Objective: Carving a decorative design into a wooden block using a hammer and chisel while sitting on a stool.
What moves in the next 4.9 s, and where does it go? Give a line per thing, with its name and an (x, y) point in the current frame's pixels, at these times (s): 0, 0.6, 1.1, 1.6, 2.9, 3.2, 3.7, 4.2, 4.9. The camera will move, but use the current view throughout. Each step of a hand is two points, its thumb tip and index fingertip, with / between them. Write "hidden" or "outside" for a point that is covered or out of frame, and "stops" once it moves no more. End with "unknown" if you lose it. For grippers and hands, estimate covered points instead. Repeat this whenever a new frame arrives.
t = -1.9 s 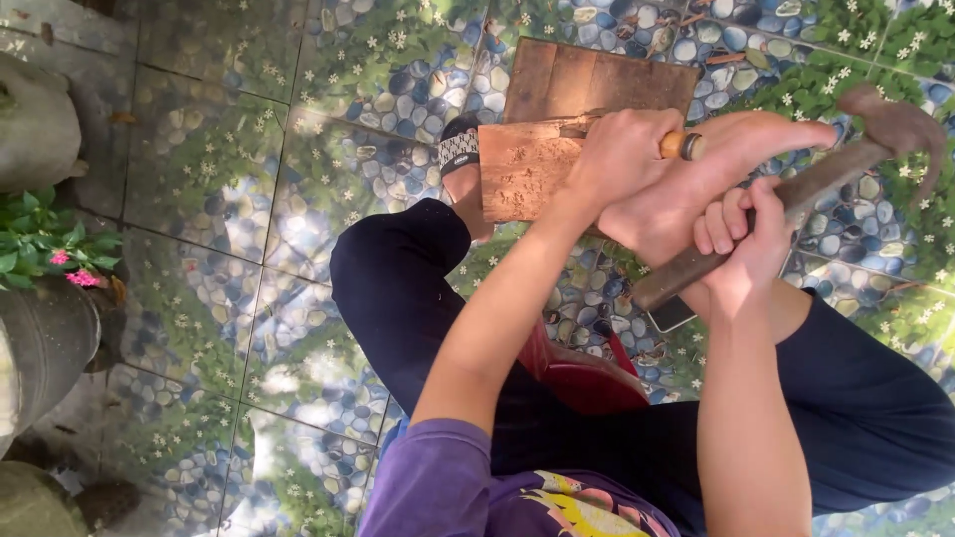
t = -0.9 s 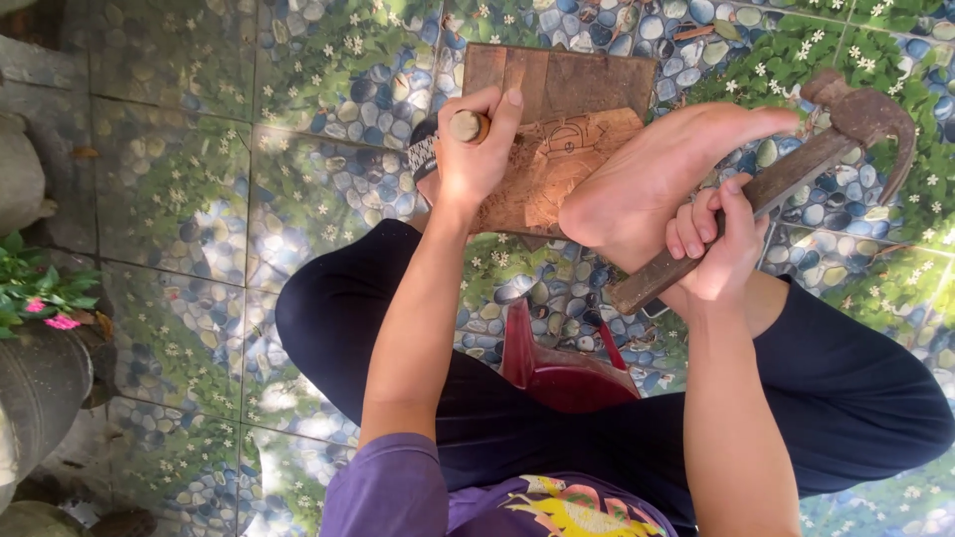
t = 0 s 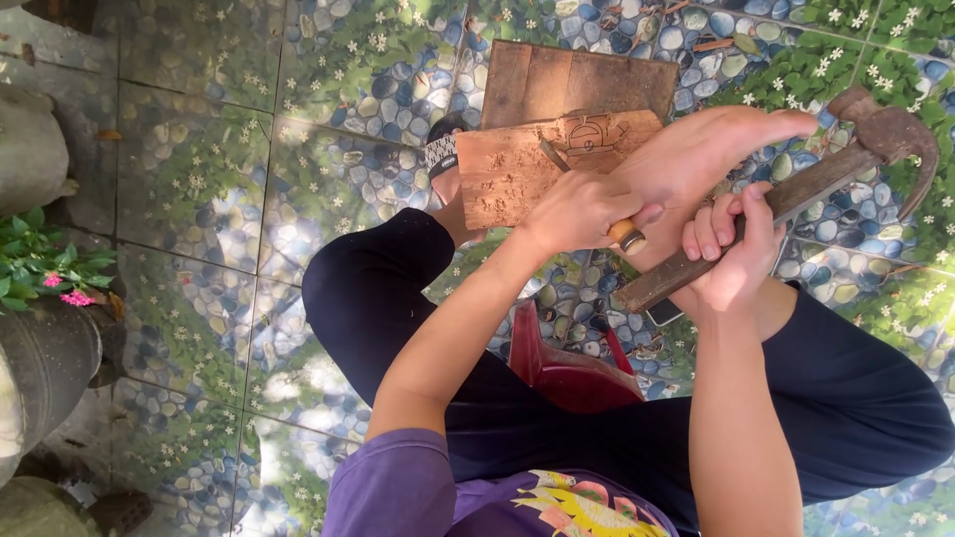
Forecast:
claw hammer with wooden handle: (798, 194) (799, 190) (806, 192) (672, 307) (685, 307) (843, 362) (635, 300) (801, 211) (799, 226)
chisel with orange wooden handle: (594, 198) (590, 205) (598, 192) (603, 180) (604, 160) (600, 164) (586, 174) (584, 156) (558, 100)
left hand: (652, 210)/(617, 216) (614, 221)/(616, 228) (627, 212)/(621, 207) (647, 213)/(627, 197) (631, 188)/(617, 181) (623, 185)/(612, 180) (624, 183)/(610, 176) (628, 154)/(600, 176) (614, 88)/(557, 122)
right hand: (750, 190)/(734, 216) (753, 185)/(735, 214) (756, 186)/(743, 213) (636, 315)/(632, 341) (628, 305)/(625, 334) (747, 345)/(731, 377) (597, 292)/(601, 327) (736, 210)/(727, 241) (734, 221)/(737, 241)

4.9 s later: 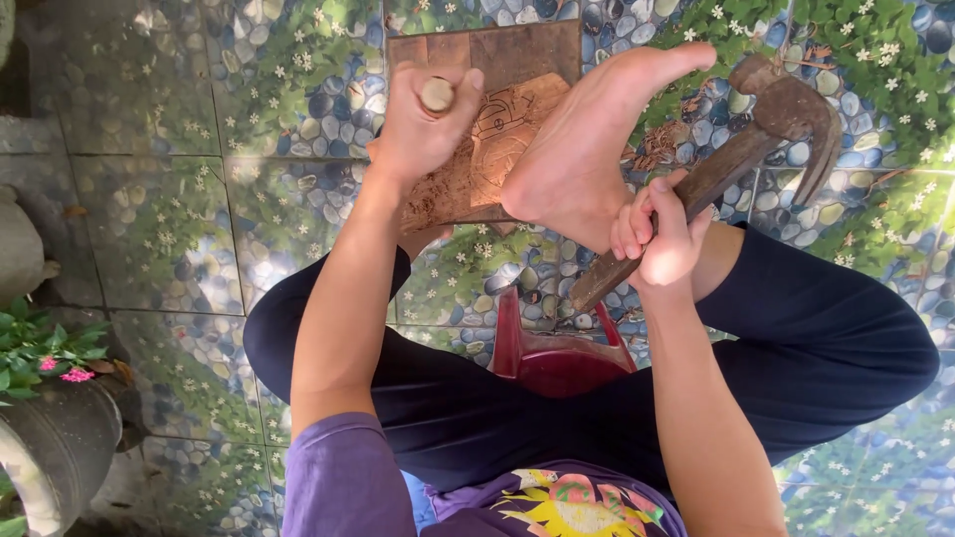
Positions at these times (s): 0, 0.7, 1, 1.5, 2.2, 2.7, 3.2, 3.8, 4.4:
claw hammer with wooden handle: (713, 176) (716, 181) (709, 177) (710, 178) (641, 145) (631, 149) (776, 207) (611, 159) (618, 145)
chisel with orange wooden handle: (434, 101) (508, 172) (517, 129) (535, 93) (527, 90) (524, 92) (526, 97) (515, 96) (520, 88)
left hand: (487, 76)/(440, 124) (544, 181)/(530, 178) (553, 119)/(542, 130) (560, 80)/(554, 85) (557, 78)/(548, 78) (546, 76)/(541, 84) (539, 88)/(542, 89) (542, 79)/(538, 85) (548, 80)/(534, 86)
right hand: (651, 182)/(655, 204) (658, 182)/(651, 210) (655, 178)/(650, 208) (647, 185)/(643, 211) (623, 152)/(620, 187) (603, 151)/(613, 176) (756, 144)/(761, 181) (585, 166)/(598, 193) (576, 175)/(586, 203)

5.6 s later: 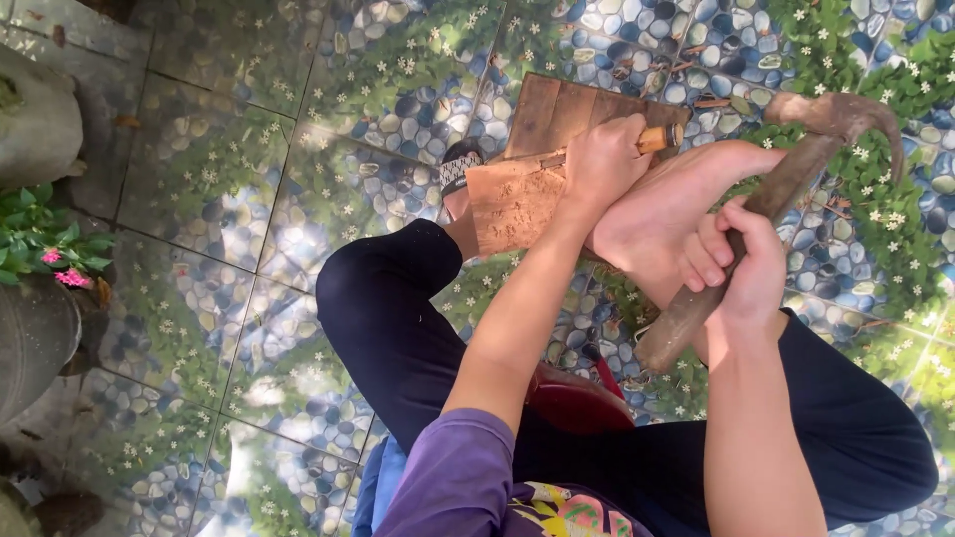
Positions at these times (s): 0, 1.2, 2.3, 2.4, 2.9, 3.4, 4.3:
claw hammer with wooden handle: (768, 206) (793, 235) (788, 245) (786, 241) (788, 239) (768, 249) (766, 250)
chisel with orange wooden handle: (612, 149) (594, 136) (609, 140) (606, 155) (641, 244) (551, 249) (387, 215)
left hand: (646, 150)/(630, 146) (621, 130)/(608, 133) (627, 133)/(624, 149) (639, 160)/(632, 157) (665, 259)/(657, 265) (598, 287)/(574, 273) (347, 185)/(378, 198)
right hand: (728, 205)/(726, 227) (750, 235)/(748, 252) (746, 242)/(745, 258) (751, 244)/(744, 257) (750, 235)/(748, 255) (750, 234)/(746, 250) (762, 231)/(752, 246)

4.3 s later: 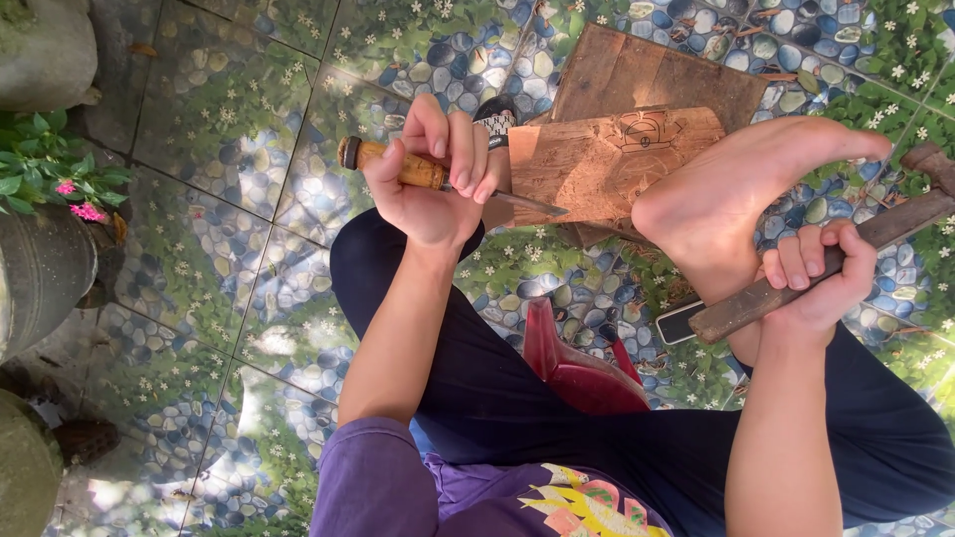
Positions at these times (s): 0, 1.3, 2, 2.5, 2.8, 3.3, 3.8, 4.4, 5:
claw hammer with wooden handle: (843, 251) (855, 280) (820, 281) (829, 291) (836, 291) (835, 289) (706, 365) (685, 379) (635, 339)
chisel with orange wooden handle: (445, 178) (519, 129) (677, 204) (683, 210) (668, 214) (660, 211) (640, 215) (628, 210) (620, 210)
carved wooden block: (609, 169) (631, 169) (644, 172) stops
left hand: (404, 140)/(436, 157) (557, 120)/(529, 121) (751, 272)/(721, 204) (753, 248)/(721, 234) (731, 263)/(691, 235) (712, 231)/(684, 232) (692, 253)/(654, 242) (674, 233)/(640, 237) (663, 228)/(626, 232)
right hand: (841, 229)/(828, 244) (847, 253)/(828, 272) (829, 275)/(781, 292) (811, 288)/(783, 303) (821, 286)/(789, 301) (809, 284)/(785, 301) (656, 342)/(662, 359) (644, 332)/(652, 354) (618, 318)/(630, 342)

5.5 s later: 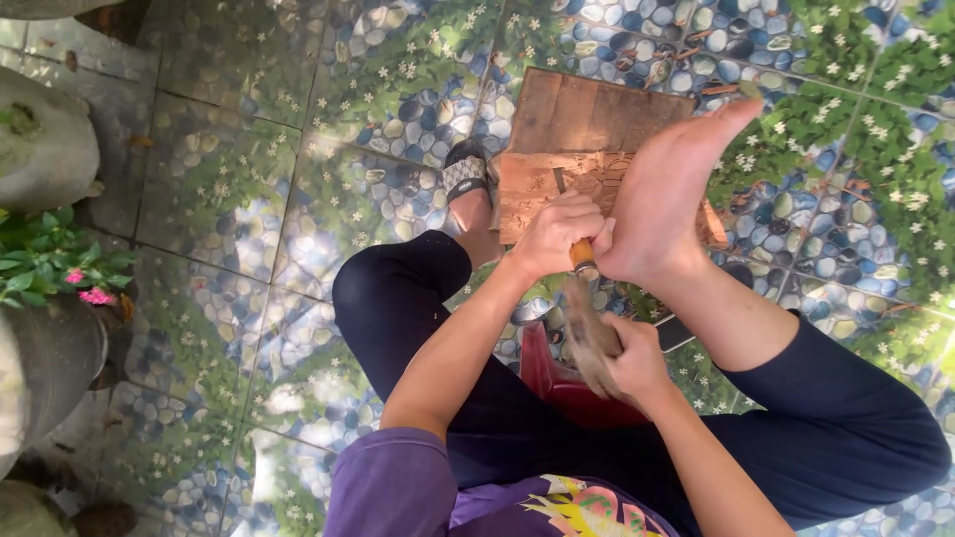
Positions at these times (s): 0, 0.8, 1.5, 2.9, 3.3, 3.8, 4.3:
claw hammer with wooden handle: (597, 339) (629, 372) (604, 342) (907, 270) (918, 270) (889, 259) (885, 260)
chisel with orange wooden handle: (575, 227) (571, 223) (564, 199) (557, 184) (553, 162) (542, 105) (576, 212)
left hand: (616, 230)/(584, 248) (612, 229)/(586, 247) (606, 212)/(580, 231) (594, 144)/(561, 181) (592, 127)/(557, 162) (585, 80)/(556, 125) (607, 211)/(580, 234)
right hand: (588, 353)/(603, 352) (601, 335)/(622, 356) (603, 338)/(607, 327) (892, 241)/(877, 267) (947, 240)/(927, 260) (886, 232)/(873, 253) (882, 237)/(871, 260)

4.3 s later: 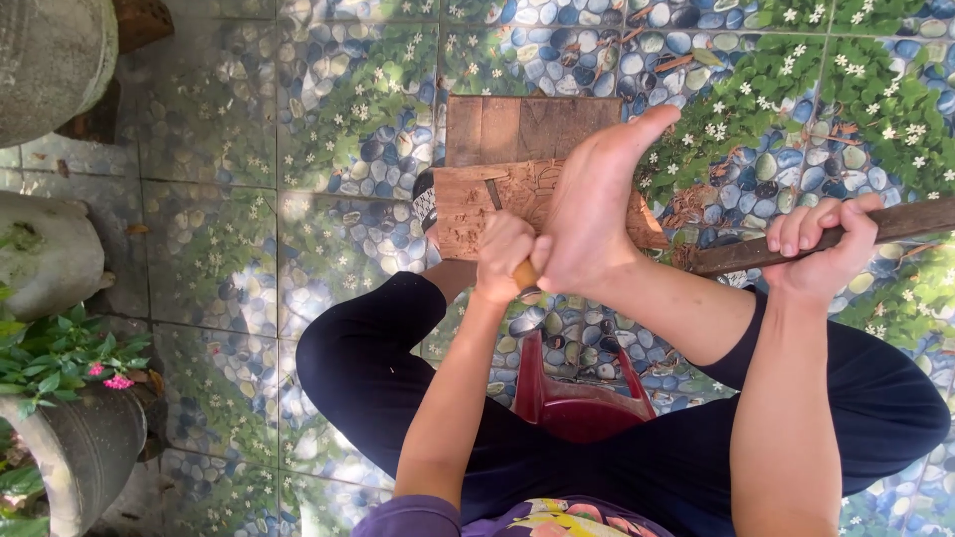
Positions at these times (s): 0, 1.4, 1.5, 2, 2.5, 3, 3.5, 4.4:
chisel with orange wooden handle: (510, 242) (465, 234) (474, 241) (470, 232) (484, 244) (486, 247) (442, 199) (465, 227)
left hand: (536, 238)/(522, 260) (471, 245)/(462, 261) (481, 251)/(473, 261) (475, 243)/(456, 251) (488, 254)/(464, 247) (492, 257)/(467, 254) (436, 210)/(448, 224) (469, 231)/(460, 265)
right hand: (836, 210)/(829, 236) (850, 205)/(836, 235) (844, 201)/(828, 231) (838, 196)/(824, 221) (843, 202)/(829, 230) (847, 206)/(827, 232) (851, 203)/(830, 229) (861, 205)/(844, 223)

